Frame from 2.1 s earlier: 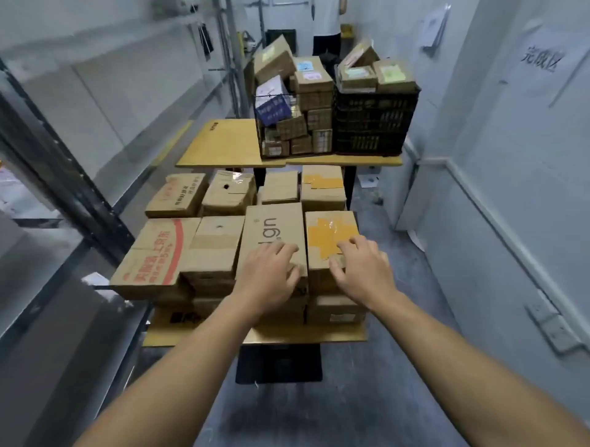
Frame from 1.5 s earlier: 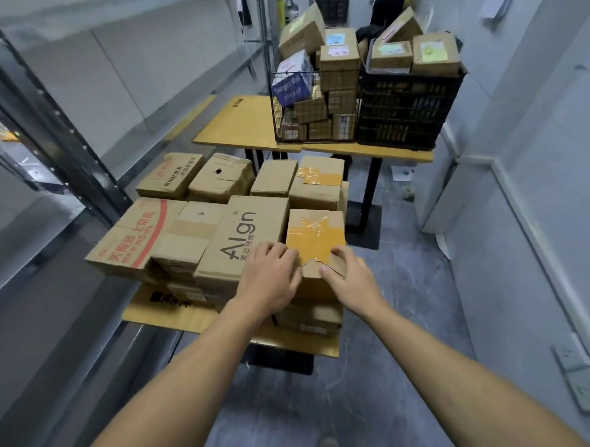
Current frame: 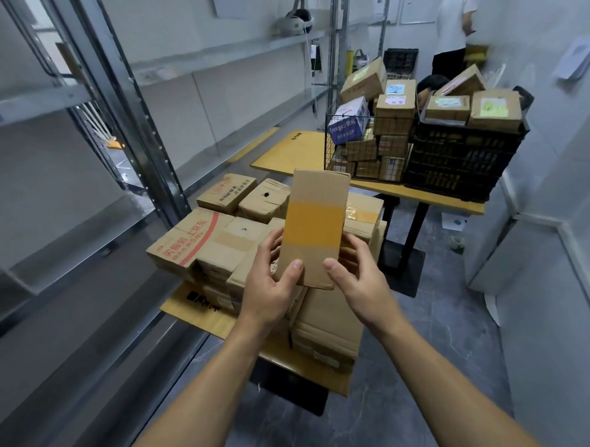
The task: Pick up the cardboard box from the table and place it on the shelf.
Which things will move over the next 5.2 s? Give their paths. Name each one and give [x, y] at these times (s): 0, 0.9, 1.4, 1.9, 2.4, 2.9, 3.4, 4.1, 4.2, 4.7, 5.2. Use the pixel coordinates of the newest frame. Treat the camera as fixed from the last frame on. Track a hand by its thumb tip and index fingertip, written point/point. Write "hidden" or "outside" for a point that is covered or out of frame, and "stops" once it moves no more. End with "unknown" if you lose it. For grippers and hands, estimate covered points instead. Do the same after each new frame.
small cardboard box with orange tape: [314, 229] [219, 235] [106, 237] outside outside outside outside outside outside outside outside
left hand: [299, 258]/[282, 225] [209, 265]/[185, 241] [93, 272]/[71, 247] outside outside outside outside outside outside outside outside
right hand: [325, 259]/[338, 231] [256, 246]/[259, 220] [137, 257]/[159, 221] outside/[4, 193] outside outside outside outside outside outside outside

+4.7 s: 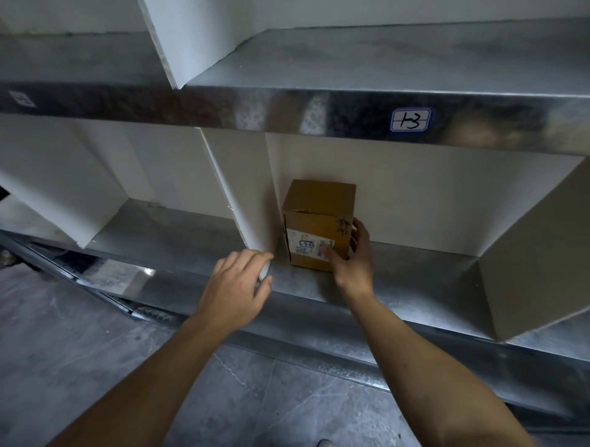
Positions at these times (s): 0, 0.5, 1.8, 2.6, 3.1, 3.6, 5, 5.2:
right hand: [323, 246]/[350, 220] [336, 266]/[358, 243] unknown

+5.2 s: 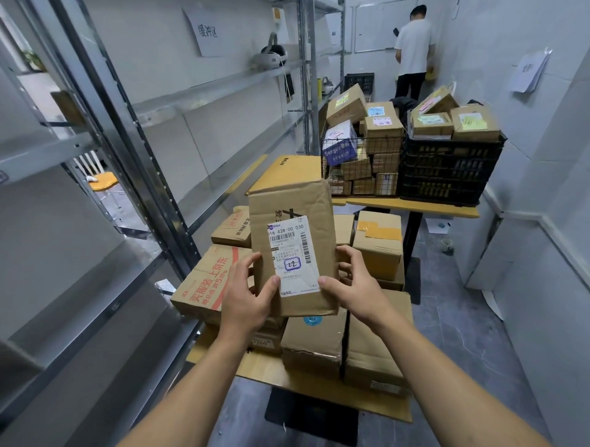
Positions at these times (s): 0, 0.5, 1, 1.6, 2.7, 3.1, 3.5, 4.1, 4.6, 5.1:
cardboard box printed Algn: [294, 248] [251, 268] [120, 309] outside hidden hidden hidden hidden hidden hidden
left hand: [276, 276]/[260, 253] [237, 302]/[214, 279] [110, 365]/[73, 341] outside unknown
right hand: [314, 277]/[335, 245] [268, 295]/[293, 255] [170, 319]/[190, 273] outside outside outside unknown

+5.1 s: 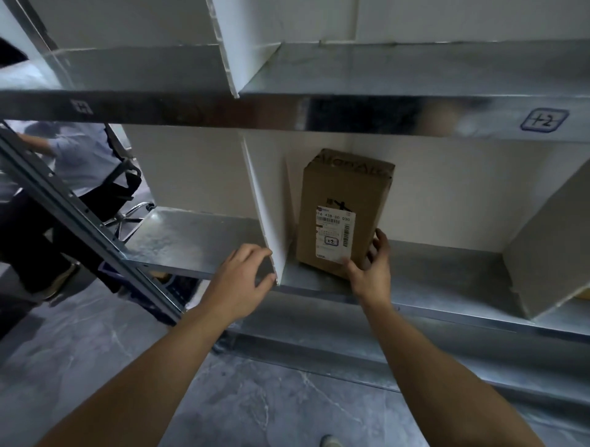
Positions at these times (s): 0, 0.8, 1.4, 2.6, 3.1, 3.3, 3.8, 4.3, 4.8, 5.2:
left hand: [273, 272]/[269, 250] [281, 274]/[283, 251] [305, 302]/[311, 275] unknown
right hand: [340, 257]/[374, 229] [345, 249]/[374, 225] [379, 317]/[390, 303] unknown

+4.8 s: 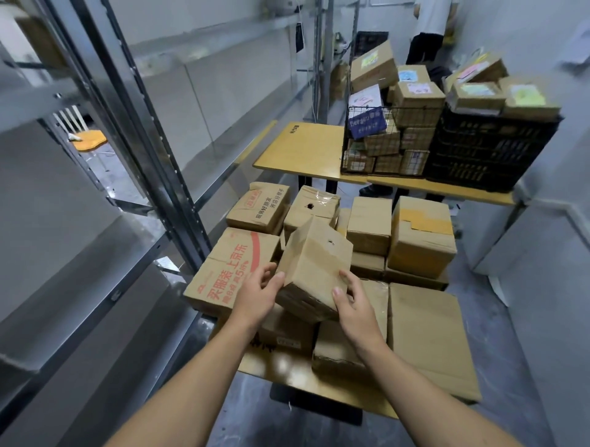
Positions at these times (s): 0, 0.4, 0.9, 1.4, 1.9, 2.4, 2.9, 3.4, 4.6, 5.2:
plain cardboard box with clear tape: [313, 269] [313, 251] [315, 237] [272, 254] [148, 336] outside outside outside outside outside
left hand: [282, 271]/[279, 261] [297, 263]/[286, 244] [291, 255]/[288, 241] [256, 288]/[237, 261] [132, 419]/[85, 395] outside outside outside outside outside
right hand: [333, 287]/[337, 268] [334, 269]/[336, 260] [344, 252]/[351, 236] [300, 270]/[306, 246] [168, 379]/[184, 319] outside outside outside outside outside

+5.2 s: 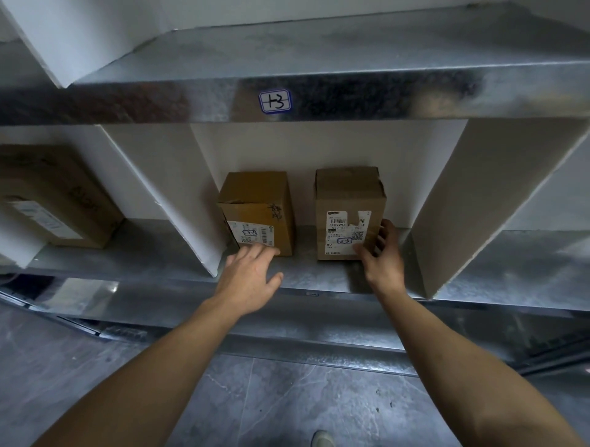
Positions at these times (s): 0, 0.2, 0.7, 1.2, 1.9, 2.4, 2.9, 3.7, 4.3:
plain cardboard box with clear tape: [348, 214] [348, 216] [349, 228] stops
left hand: [283, 268]/[278, 245] [284, 269]/[281, 245] [303, 283]/[306, 255] [399, 431]/[422, 392] outside outside outside outside outside
right hand: [355, 245]/[373, 220] [352, 248]/[373, 224] [377, 295]/[390, 277] outside outside outside outside outside unknown

